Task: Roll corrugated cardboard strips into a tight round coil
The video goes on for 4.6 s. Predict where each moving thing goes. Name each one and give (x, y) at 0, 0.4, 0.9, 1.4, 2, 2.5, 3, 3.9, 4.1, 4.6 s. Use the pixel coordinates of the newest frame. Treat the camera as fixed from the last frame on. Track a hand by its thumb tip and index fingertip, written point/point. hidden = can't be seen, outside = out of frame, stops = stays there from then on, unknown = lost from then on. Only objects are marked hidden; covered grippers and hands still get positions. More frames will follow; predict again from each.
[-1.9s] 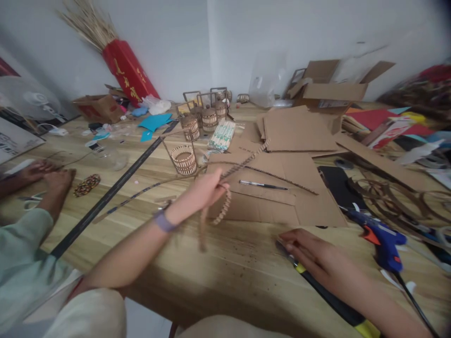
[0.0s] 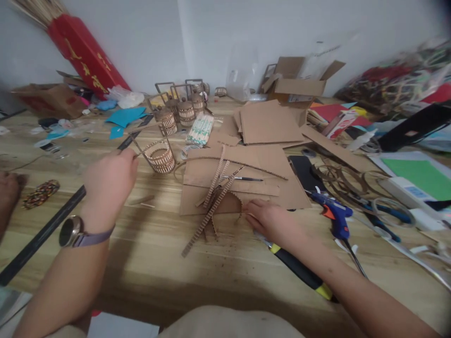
corrugated cardboard strip: (209, 215) (206, 219) (203, 209) (200, 197) (247, 222) (244, 232) (244, 237) (250, 237) stops
corrugated cardboard strip: (217, 186) (220, 182) (211, 167) (206, 185) stops
corrugated cardboard strip: (217, 174) (217, 174) (235, 174) (254, 155) stops
thin dark cardboard strip: (144, 150) (168, 183) (165, 179) stops
left hand: (136, 159)/(131, 160) (213, 186)/(207, 180) (205, 198)/(207, 193) (249, 229)/(266, 218) (246, 228)/(248, 243) (245, 230)/(250, 232) (244, 234)/(246, 240) (248, 235)/(253, 235) (249, 237)/(254, 240) (249, 235)/(252, 239)
right hand: (245, 213)/(244, 214) (243, 180)/(236, 176) (255, 170)/(252, 172) (262, 222)/(255, 231) (283, 230)/(277, 221) (258, 231)/(247, 226) (253, 240)/(246, 236) (257, 236)/(255, 239) stops

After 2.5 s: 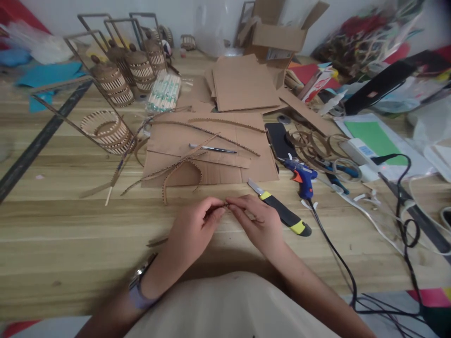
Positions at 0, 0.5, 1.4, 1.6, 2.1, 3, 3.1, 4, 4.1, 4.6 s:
corrugated cardboard strip: (220, 207) (220, 213) (226, 212) (227, 213) (228, 212) (229, 214) stops
left hand: (219, 207)/(225, 208) (219, 211)/(221, 216) (222, 212)/(228, 210) (223, 214)/(229, 215) (222, 212)/(227, 214) (223, 217)/(229, 220) (222, 217)/(229, 222) (226, 219)/(231, 223) (226, 218)/(231, 221) (221, 216)/(228, 221)
right hand: (233, 205)/(222, 203) (228, 215)/(220, 213) (231, 211)/(229, 214) (231, 212)/(231, 217) (230, 210)/(231, 213) (233, 213)/(232, 220) (234, 213)/(233, 221) (229, 217)/(234, 219) (229, 217)/(232, 215) (230, 214)/(228, 217)

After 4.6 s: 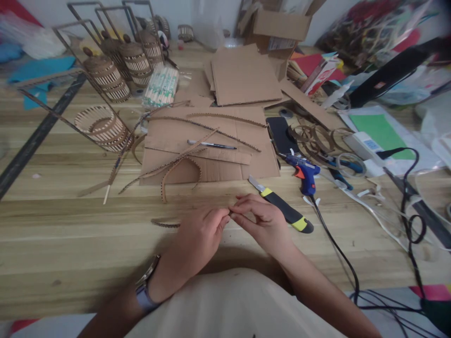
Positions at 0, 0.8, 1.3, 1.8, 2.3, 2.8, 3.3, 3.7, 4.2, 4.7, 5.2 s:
corrugated cardboard strip: (229, 213) (229, 212) (229, 212) (230, 213) (231, 215) (229, 212) (230, 221) (228, 219) (223, 217) (224, 223) (231, 228)
left hand: (221, 214)/(229, 219) (226, 213)/(228, 216) (225, 215)/(229, 220) (227, 215)/(229, 220) (226, 218)/(231, 224) (226, 213)/(235, 221) (228, 223)/(234, 230) (229, 218)/(230, 230) (226, 217)/(227, 226) (227, 226)/(227, 232) (229, 230)/(224, 235)
right hand: (231, 212)/(228, 215) (232, 210)/(233, 215) (231, 215)/(231, 218) (235, 213)/(235, 218) (235, 219)/(232, 223) (235, 221)/(227, 217) (232, 223)/(228, 215) (232, 220)/(223, 216) (230, 220)/(220, 216) (231, 228)/(224, 225) (229, 229)/(228, 229)

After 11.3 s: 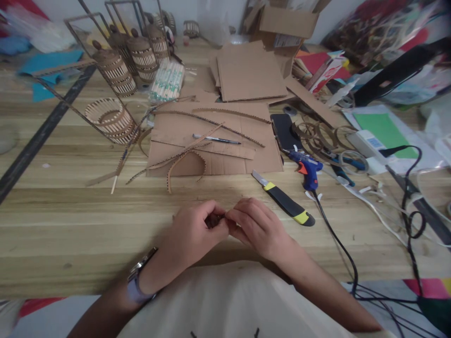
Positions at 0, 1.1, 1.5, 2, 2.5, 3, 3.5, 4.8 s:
corrugated cardboard strip: (218, 219) (229, 221) (223, 215) (229, 220) (223, 216) (225, 220) (220, 219) (228, 226)
left hand: (222, 222)/(225, 225) (227, 220)/(224, 231) (228, 218)/(224, 227) (229, 221)/(225, 227) (225, 219)/(225, 225) (225, 221)/(224, 233) (225, 225)/(224, 233) (230, 231)/(225, 236)

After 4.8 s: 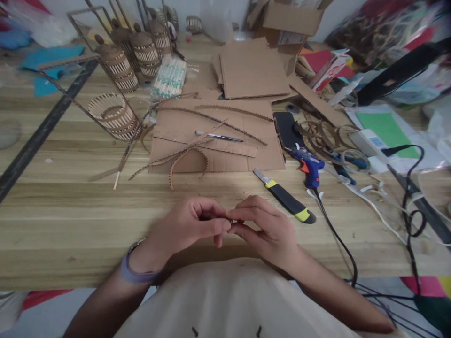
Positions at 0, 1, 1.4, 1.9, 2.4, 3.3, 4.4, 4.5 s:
corrugated cardboard strip: (231, 222) (194, 203) (188, 199) (186, 202) (192, 198) (188, 220) (198, 204) (198, 204)
left hand: (233, 225)/(228, 231) (225, 208)/(227, 202) (221, 209)/(226, 200) (226, 209)/(219, 186) (227, 208)/(218, 188) (220, 207)/(230, 212) (224, 204)/(226, 219) (224, 202)/(223, 220)
right hand: (230, 222)/(223, 217) (228, 206)/(228, 207) (228, 208)/(223, 207) (228, 207)/(223, 214) (225, 209)/(219, 207) (227, 208)/(221, 210) (231, 208)/(227, 208) (232, 208)/(228, 207)

